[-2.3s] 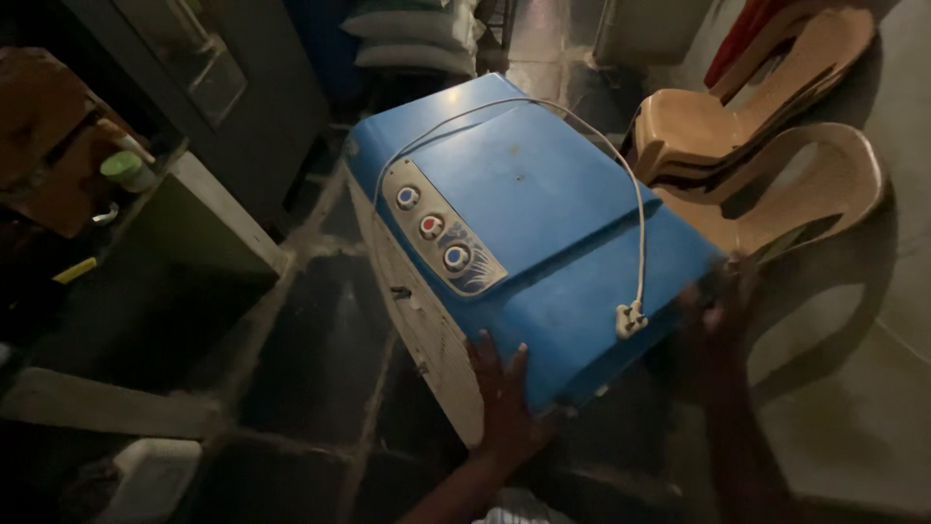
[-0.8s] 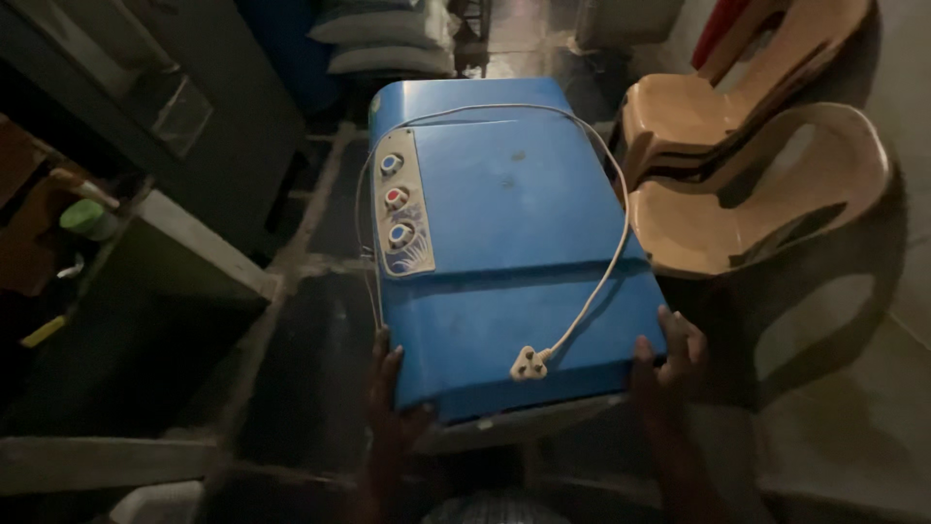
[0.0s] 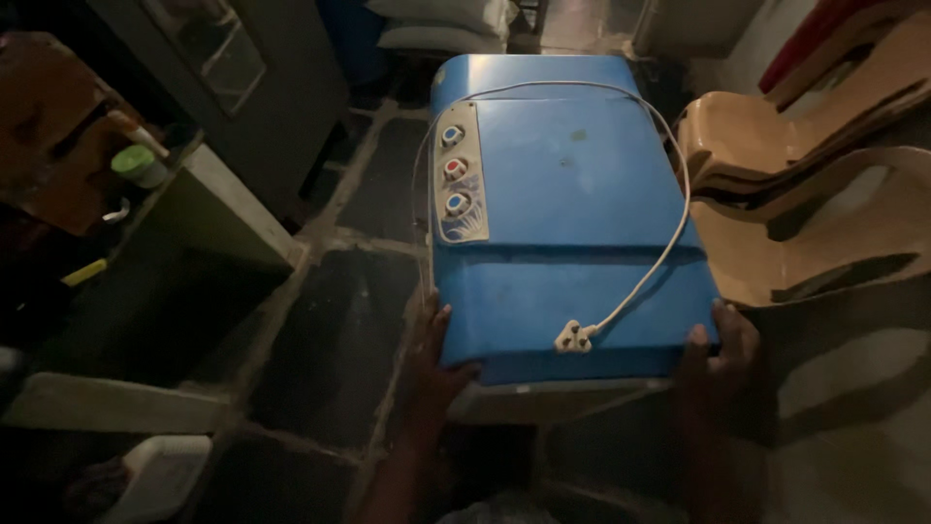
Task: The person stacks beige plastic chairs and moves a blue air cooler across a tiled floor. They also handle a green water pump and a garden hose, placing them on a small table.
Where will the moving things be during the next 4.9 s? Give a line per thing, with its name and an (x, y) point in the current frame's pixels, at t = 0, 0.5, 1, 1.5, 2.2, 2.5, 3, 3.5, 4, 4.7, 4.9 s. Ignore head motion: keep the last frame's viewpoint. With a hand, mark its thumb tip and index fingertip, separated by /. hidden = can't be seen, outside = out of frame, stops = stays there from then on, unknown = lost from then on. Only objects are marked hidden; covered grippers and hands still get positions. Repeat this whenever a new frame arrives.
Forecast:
blue air cooler: (564, 233) (593, 197) (579, 153) (586, 107) (632, 71) (635, 55) (638, 22) outside outside outside outside
left hand: (487, 364)/(447, 303) (524, 300)/(493, 244) (507, 234)/(482, 187) (483, 167)/(472, 135) (537, 112)/(531, 102) (546, 90)/(540, 80) (558, 47)/(553, 41) (556, 6)/(554, 4) outside outside outside
right hand: (698, 329)/(718, 304) (733, 279)/(749, 261) (705, 214)/(720, 202) (665, 176)/(689, 164) (712, 122)/(730, 109) (715, 103)/(733, 90) (711, 72)/(730, 56) (702, 27)/(721, 13) outside outside outside

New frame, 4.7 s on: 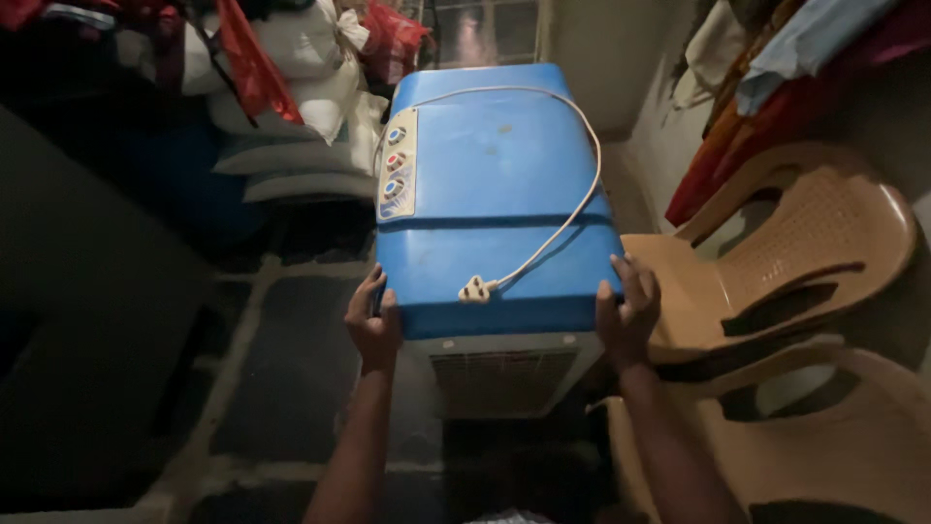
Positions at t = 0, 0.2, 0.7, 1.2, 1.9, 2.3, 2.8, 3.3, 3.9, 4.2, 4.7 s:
blue air cooler: (498, 233) (500, 226) (508, 201) (504, 170) (460, 127) (467, 110) (500, 83) (509, 67) (530, 59) (534, 48) (521, 24)
left hand: (387, 293)/(385, 277) (390, 291)/(390, 278) (396, 284)/(397, 263) (400, 239)/(402, 223) (360, 180)/(368, 169) (375, 173)/(384, 166) (418, 155)/(423, 150) (412, 129)/(415, 126) (450, 130)/(450, 124) (456, 109)/(456, 102) (439, 68)/(441, 62)
right hand: (605, 283)/(614, 258) (609, 281)/(617, 255) (616, 272)/(620, 245) (602, 224)/(608, 205) (536, 191)/(547, 175) (557, 176)/(568, 160) (600, 129)/(604, 116) (596, 120)/(600, 107) (629, 97)/(626, 86) (627, 79)/(625, 67) (611, 41)/(611, 31)

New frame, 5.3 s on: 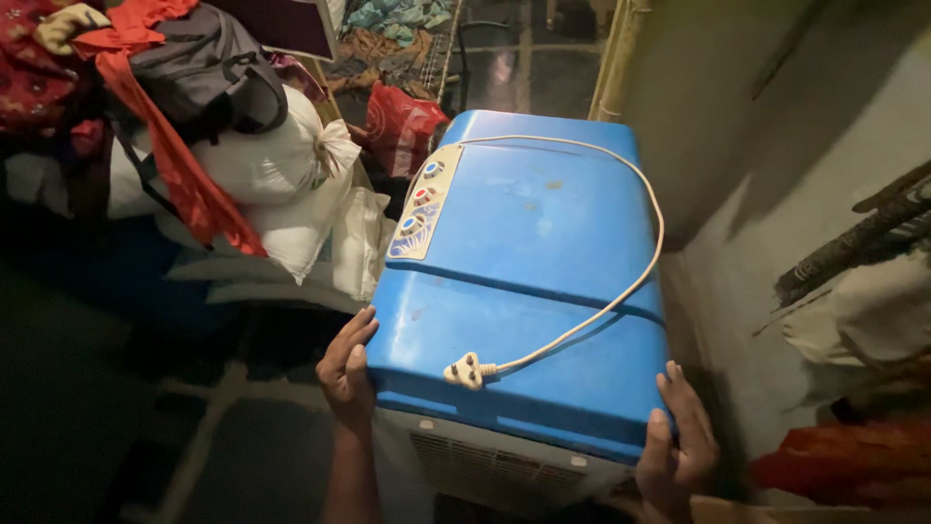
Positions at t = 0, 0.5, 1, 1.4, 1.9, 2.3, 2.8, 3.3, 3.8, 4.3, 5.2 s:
blue air cooler: (518, 309) (528, 280) (564, 249) (592, 229) (590, 225) (568, 199) (565, 179) (575, 174) (553, 163) (558, 144) (544, 111)
left hand: (359, 348)/(373, 320) (379, 335)/(392, 311) (431, 314)/(438, 290) (481, 312)/(481, 288) (458, 293)/(456, 271) (429, 241)/(433, 224) (448, 228)/(452, 213) (463, 231)/(465, 213) (431, 184)/(437, 170) (452, 147)/(454, 134) (444, 111)/(449, 101)
right hand: (662, 417)/(665, 377) (686, 384)/(683, 350) (737, 317)/(725, 287) (765, 264)/(754, 246) (706, 298)/(734, 264) (672, 270)/(706, 238) (688, 237)/(711, 206) (697, 226)/(716, 196) (654, 207)/(684, 180) (663, 153)/(684, 130) (647, 134)/(668, 108)

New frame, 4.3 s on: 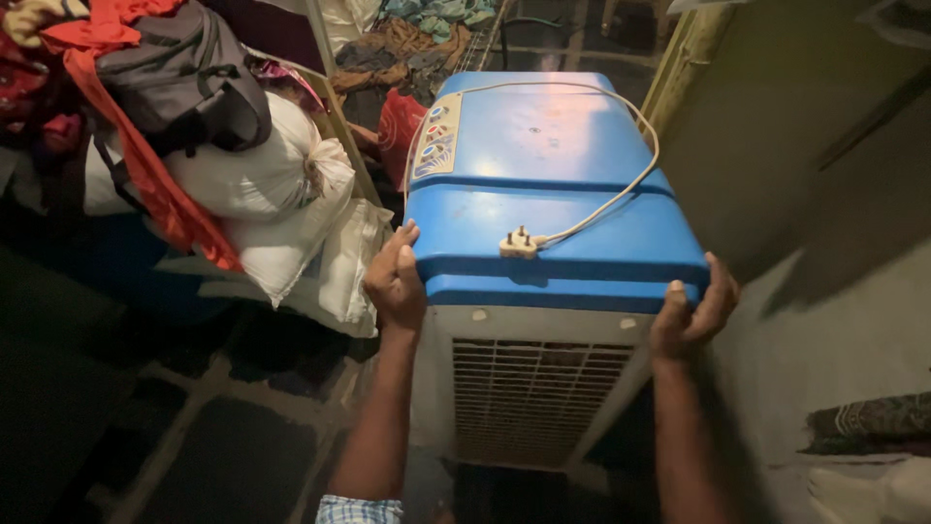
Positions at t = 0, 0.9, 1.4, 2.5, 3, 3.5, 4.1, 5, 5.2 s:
blue air cooler: (541, 256) (535, 202) (550, 171) (542, 201) (529, 235) (534, 215) (541, 160) (543, 100) (539, 82)
left hand: (403, 247)/(413, 226) (408, 191)/(418, 175) (422, 149)/(431, 137) (398, 232)/(410, 215) (378, 315)/(383, 287) (392, 288)/(399, 262) (417, 189)/(424, 175) (464, 135)/(458, 122) (462, 119)/(454, 104)
right hand: (676, 285)/(710, 257) (662, 247)/(695, 219) (660, 188)/(690, 164) (650, 288)/(684, 263) (648, 384)/(668, 357) (644, 354)/(664, 330) (630, 240)/(655, 221) (614, 169)/(640, 153) (610, 151)/(634, 137)

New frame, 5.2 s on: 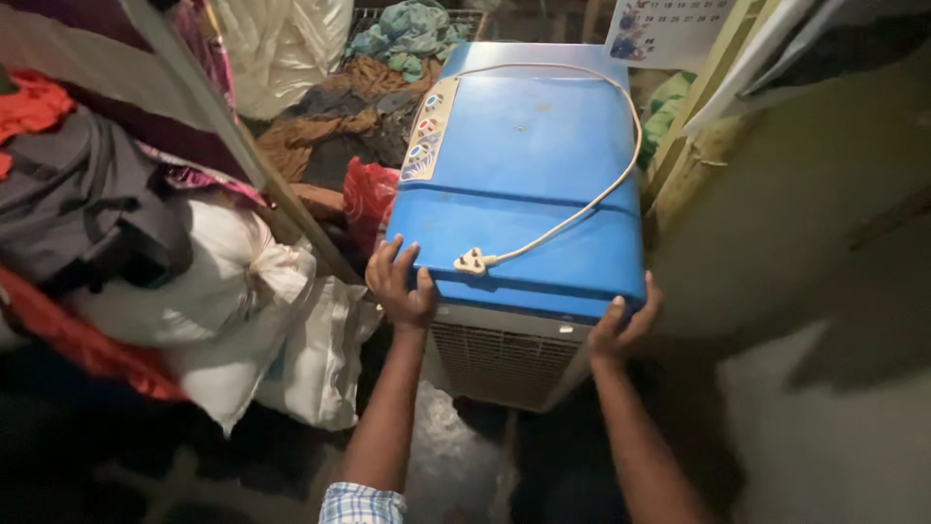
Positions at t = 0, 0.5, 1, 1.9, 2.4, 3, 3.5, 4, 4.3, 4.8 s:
blue air cooler: (521, 215) (517, 166) (524, 129) (561, 47) (564, 20) outside outside outside outside outside
left hand: (425, 268)/(414, 247) (432, 194)/(420, 174) (451, 140)/(438, 118) (512, 51)/(500, 29) (514, 15)/outside outside outside outside outside outside
right hand: (617, 299)/(646, 277) (584, 216)/(600, 191) (580, 150)/(596, 129) (625, 46)/(637, 29) (619, 10)/outside outside outside outside outside outside

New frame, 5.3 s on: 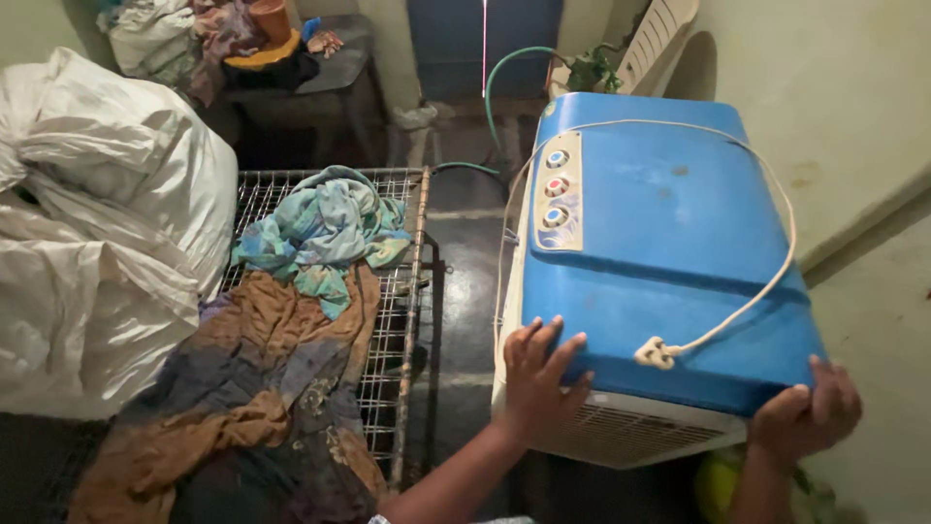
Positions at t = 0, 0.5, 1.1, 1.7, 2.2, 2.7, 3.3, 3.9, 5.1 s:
left hand: (588, 376)/(580, 339) (402, 287)/(479, 307) (298, 284)/(378, 333) (413, 238)/(475, 286) (519, 244)/(571, 301) (541, 215)/(597, 270) (529, 125)/(549, 133) (525, 131)/(530, 132) (522, 82)/(530, 88)
right hand: (806, 384)/(817, 363) (610, 303)/(621, 290) (635, 331)/(642, 320) (618, 324)/(626, 312) (610, 316)/(624, 313) (613, 328)/(635, 315) (620, 345)/(639, 345) (537, 212)/(541, 210) (558, 71)/(580, 62)

